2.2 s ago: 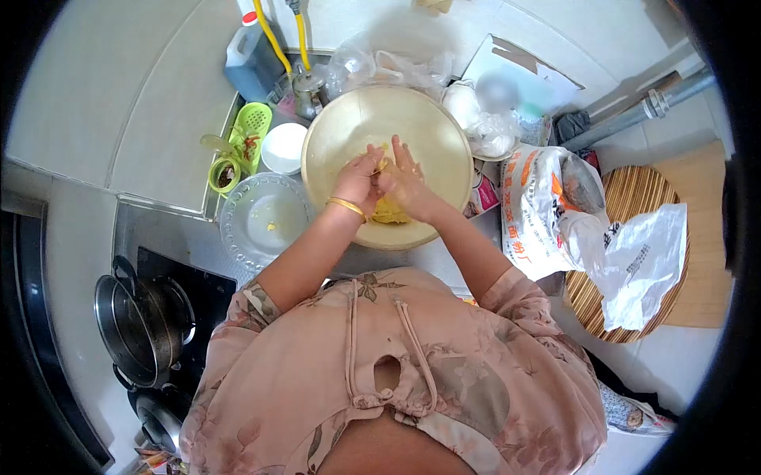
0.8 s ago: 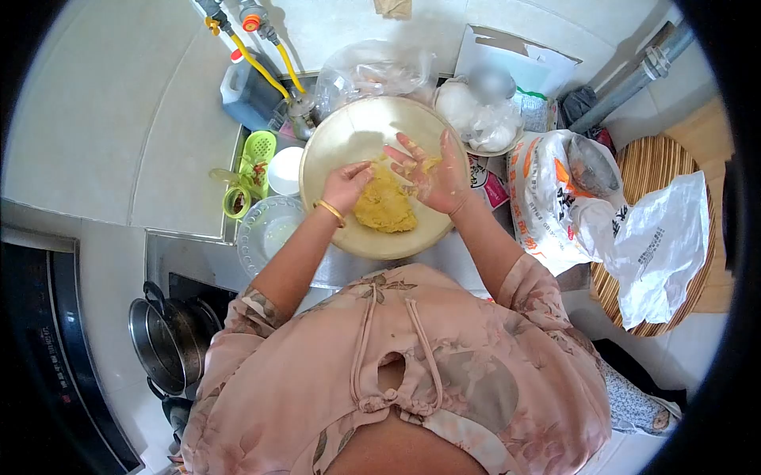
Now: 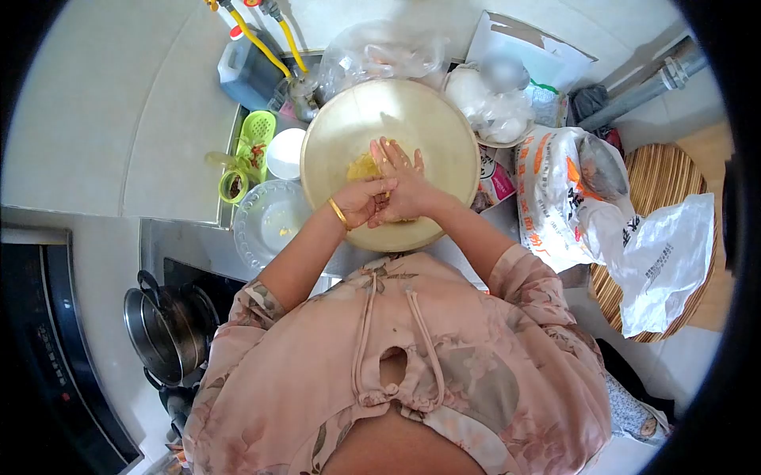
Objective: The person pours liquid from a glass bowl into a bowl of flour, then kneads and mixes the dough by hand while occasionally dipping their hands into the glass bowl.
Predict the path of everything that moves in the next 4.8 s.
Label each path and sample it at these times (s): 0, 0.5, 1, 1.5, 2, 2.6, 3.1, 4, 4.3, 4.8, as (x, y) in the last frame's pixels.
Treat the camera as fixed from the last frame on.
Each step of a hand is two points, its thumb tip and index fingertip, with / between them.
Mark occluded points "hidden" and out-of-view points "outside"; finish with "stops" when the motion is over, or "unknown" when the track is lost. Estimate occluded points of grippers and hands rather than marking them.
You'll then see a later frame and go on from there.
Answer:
yellow dough: (366, 173) (389, 193) (386, 200) (386, 183) (396, 206) (379, 150) (382, 193) (373, 181) (378, 174) (373, 181)
left hand: (392, 180)/(399, 182) (362, 171)/(357, 164) (378, 210)/(378, 173) (388, 199)/(369, 165) (389, 229)/(388, 194) (374, 168)/(365, 134) (386, 229)/(380, 178) (295, 190)/(291, 177) (277, 216)/(274, 205) (242, 263)/(237, 257)
right hand: (374, 226)/(376, 144) (378, 187)/(370, 142) (403, 211)/(393, 186) (394, 181)/(386, 166) (413, 215)/(402, 183) (384, 156)/(378, 130) (395, 217)/(385, 172) (381, 203)/(378, 166) (350, 208)/(345, 202) (377, 192)/(375, 187)

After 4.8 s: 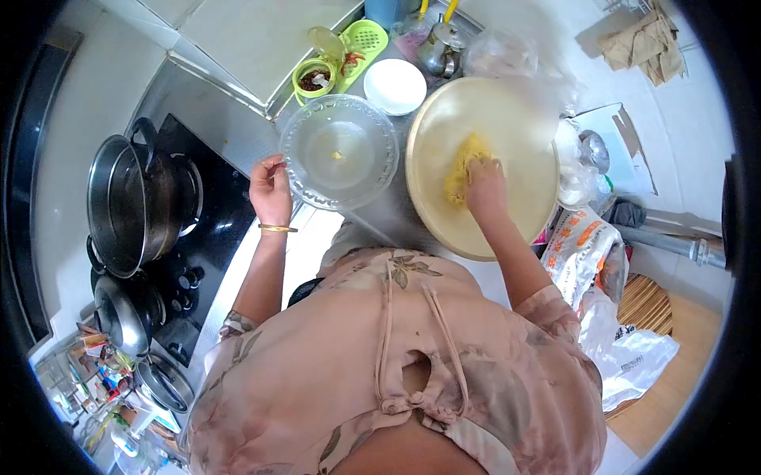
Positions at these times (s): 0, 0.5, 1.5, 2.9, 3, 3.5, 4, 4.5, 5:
yellow dough: (467, 167) (458, 167) (469, 155) (458, 164) (461, 164) (395, 161) (395, 161) (456, 160) (458, 155)
left hand: (281, 169)/(280, 159) (281, 170)/(280, 159) (348, 158)/(354, 149) (346, 171)/(353, 158) (340, 172)/(346, 158) (276, 180)/(274, 171) (266, 192)/(262, 179) (386, 177)/(395, 160) (422, 177)/(431, 162)
right hand: (468, 180)/(468, 175) (375, 171)/(363, 158) (435, 192)/(454, 159) (459, 175)/(469, 151) (468, 188)/(473, 181) (401, 156)/(411, 106) (315, 169)/(313, 137) (471, 162)/(472, 163) (476, 149)/(487, 132)

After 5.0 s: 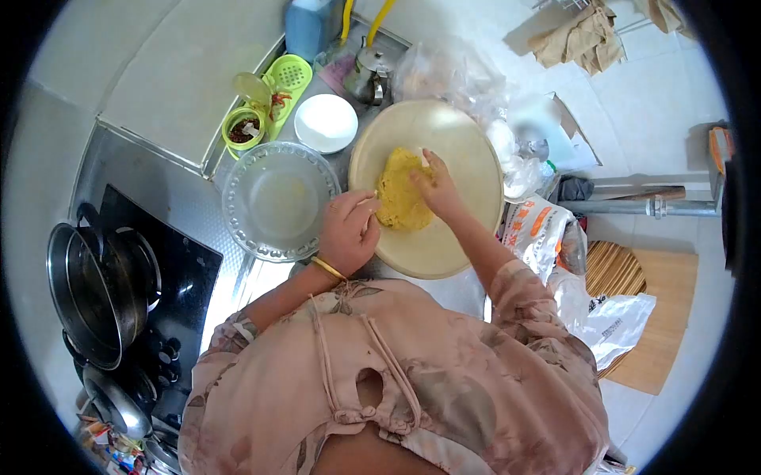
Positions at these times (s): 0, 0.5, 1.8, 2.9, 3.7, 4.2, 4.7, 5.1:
yellow dough: (402, 190) (407, 183) (402, 191) (410, 223) (397, 198) (392, 188) (396, 188) (396, 196)
left hand: (371, 219)/(377, 204) (391, 221)/(399, 208) (397, 219)/(388, 223) (397, 222)/(388, 226) (394, 223)/(385, 226) (392, 225)/(383, 228) (265, 222)/(242, 218) (278, 236)/(283, 231)
right hand: (416, 173)/(424, 152) (395, 189)/(418, 157) (389, 189)/(400, 172) (398, 239)/(403, 202) (386, 178)/(397, 157) (394, 189)/(404, 146) (382, 204)/(392, 165) (386, 198)/(390, 172)

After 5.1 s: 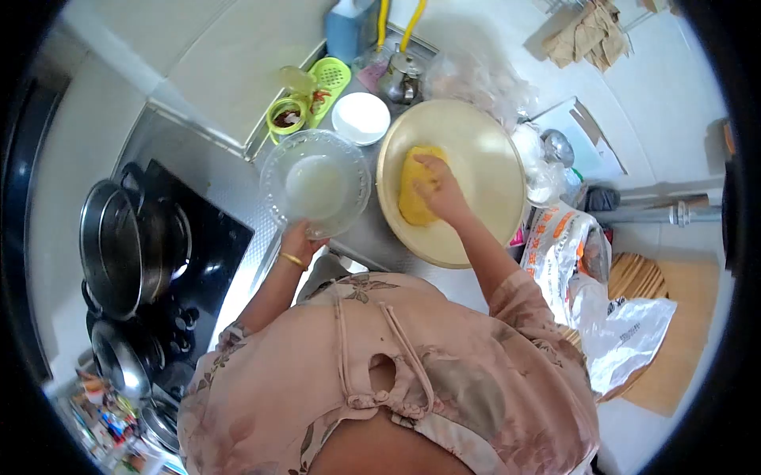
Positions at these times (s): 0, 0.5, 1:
clear glass bowl: (315, 184) (296, 235) (271, 393)
left hand: (308, 217)/(314, 215) (304, 275)/(306, 260) (299, 407)/(291, 396)
right hand: (410, 183)/(415, 161) (437, 149)/(415, 155) (412, 135)/(402, 145)

